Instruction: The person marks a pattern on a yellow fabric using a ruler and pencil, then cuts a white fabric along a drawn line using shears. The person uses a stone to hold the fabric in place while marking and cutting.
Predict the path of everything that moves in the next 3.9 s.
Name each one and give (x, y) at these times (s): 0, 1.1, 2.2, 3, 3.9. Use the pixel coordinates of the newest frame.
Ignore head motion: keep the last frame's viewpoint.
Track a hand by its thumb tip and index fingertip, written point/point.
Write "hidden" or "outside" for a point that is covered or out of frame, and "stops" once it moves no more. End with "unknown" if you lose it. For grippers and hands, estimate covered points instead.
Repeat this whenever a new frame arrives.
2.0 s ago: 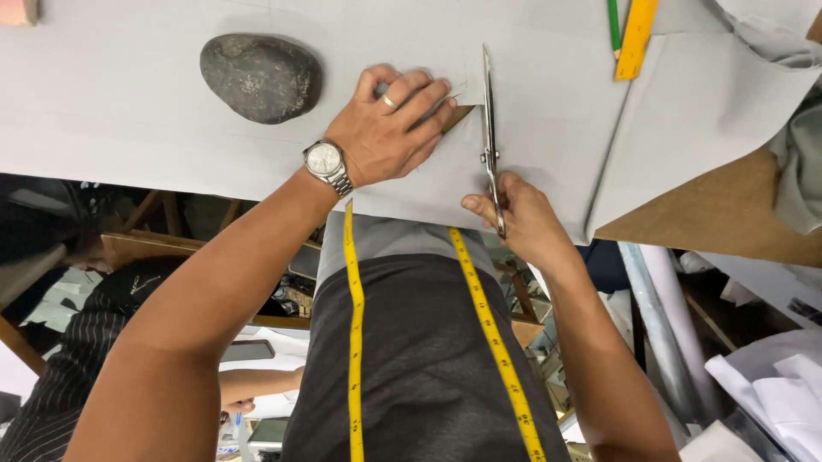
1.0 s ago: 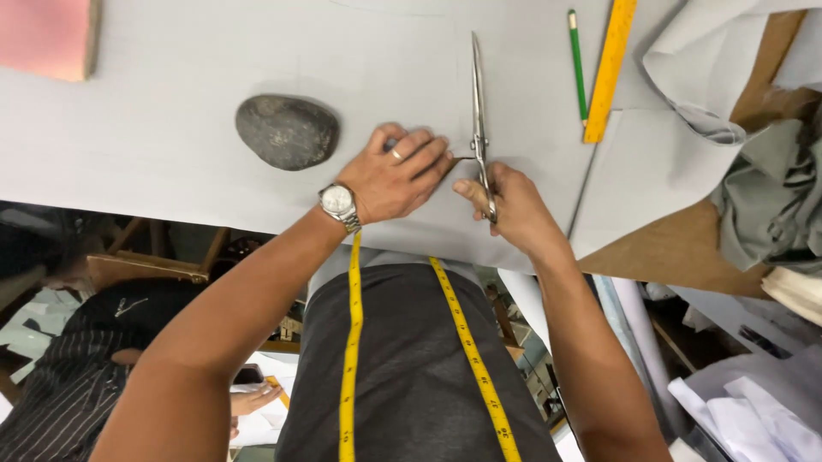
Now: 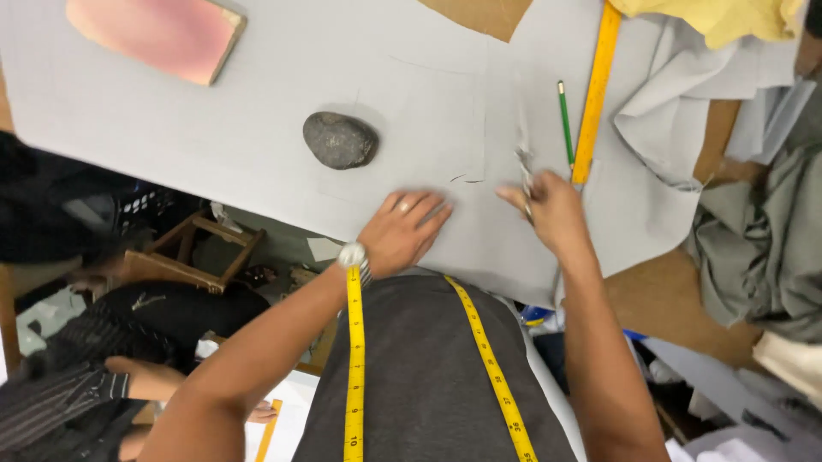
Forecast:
metal tailor's shears: (524, 159) (593, 186) (552, 199) (573, 73) (589, 48)
left hand: (438, 231)/(448, 210) (520, 198)/(521, 181) (475, 185)/(475, 189) (492, 132)/(478, 117) (487, 126)/(477, 111)
right hand: (502, 191)/(529, 197) (615, 216)/(625, 226) (577, 233)/(600, 221) (620, 100)/(641, 62) (645, 74)/(662, 22)

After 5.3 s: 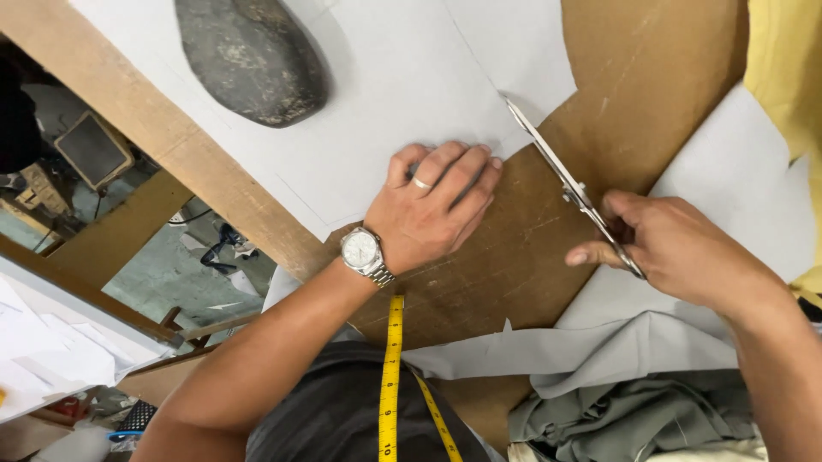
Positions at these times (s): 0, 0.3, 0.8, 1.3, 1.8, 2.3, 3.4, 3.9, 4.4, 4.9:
metal tailor's shears: (574, 191) (563, 181) (536, 164) (507, 168) (487, 145) (457, 142) (367, 119) (339, 77) (319, 41) outside
left hand: (493, 184)/(497, 164) (491, 185)/(497, 163) (486, 186)/(494, 164) (476, 202)/(483, 178) (375, 126)/(373, 86) (350, 113)/(354, 58) outside outside outside outside
right hand: (567, 262)/(634, 243) (553, 252)/(617, 236) (521, 238)/(578, 226) (494, 241)/(552, 229) (460, 221)/(527, 224) (421, 204)/(483, 221) (293, 151)/(359, 200) (248, 90)/(315, 164) (210, 31)/(273, 136) outside/(223, 93)

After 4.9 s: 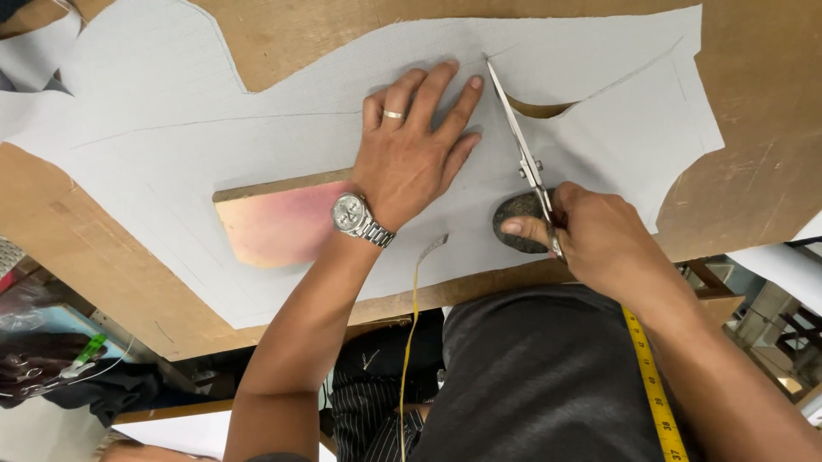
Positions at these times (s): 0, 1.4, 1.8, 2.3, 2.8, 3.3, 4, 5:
metal tailor's shears: (530, 168) outside outside outside outside outside outside outside
left hand: (480, 132)/(478, 81) (542, 119)/(515, 76) (566, 91)/(519, 67) (562, 87)/(518, 65) (560, 87)/(519, 67) (576, 80)/(528, 56) (562, 83)/(509, 64) (559, 79)/(510, 63)
right hand: (506, 224)/(560, 238) outside outside outside outside outside outside outside

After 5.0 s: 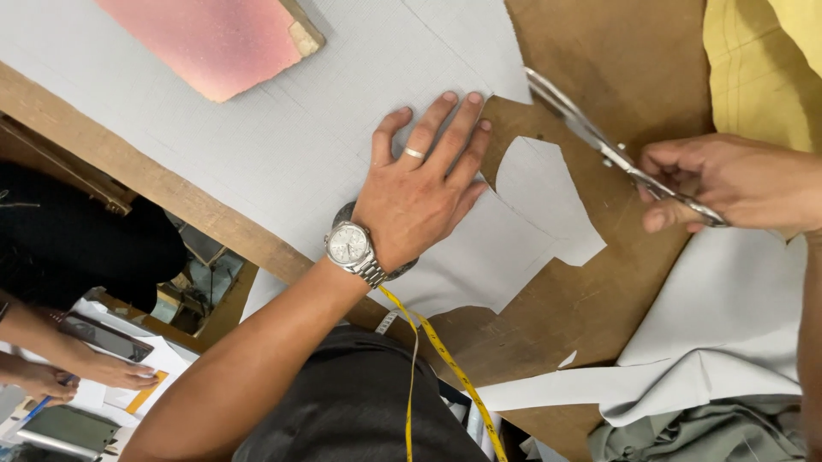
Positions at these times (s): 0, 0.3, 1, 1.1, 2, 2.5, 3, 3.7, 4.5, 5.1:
metal tailor's shears: (614, 154) (599, 152) (626, 159) (626, 159) (598, 166) (584, 143) (577, 119) (524, 91) (465, 63) (429, 14)
left hand: (486, 178)/(483, 128) (486, 177)/(486, 127) (507, 95)/(488, 78) (512, 92)/(491, 86) (489, 182)/(482, 125) (491, 181)/(481, 127) (492, 172)/(485, 125) (448, 148)/(440, 95) outside outside
right hand: (642, 229)/(659, 210) (623, 229)/(640, 208) (650, 235)/(651, 218) (650, 228)/(649, 218) (591, 234)/(654, 225) (579, 216)/(641, 198) (576, 195)/(644, 176) (520, 170)/(587, 162) (441, 138)/(496, 153) (391, 89)/(447, 91)

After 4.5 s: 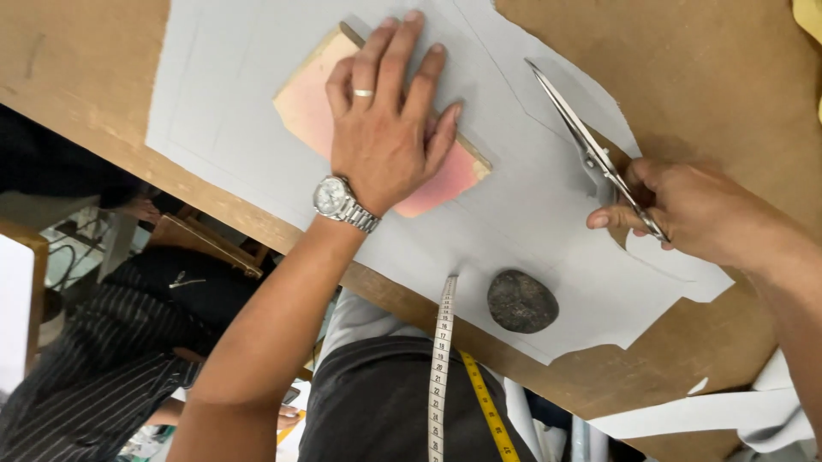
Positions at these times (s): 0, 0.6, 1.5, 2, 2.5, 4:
metal tailor's shears: (597, 157) (569, 129) (544, 69) (508, 16) outside (601, 354)
left hand: (459, 103)/(437, 52) (461, 99)/(443, 48) (459, 96)/(443, 44) (459, 99)/(441, 47) (450, 99)/(436, 52) outside
right hand: (585, 219)/(632, 223) (549, 193)/(583, 179) (529, 159)/(589, 140) (491, 100)/(567, 99) (474, 56)/(548, 41) (562, 374)/(568, 385)

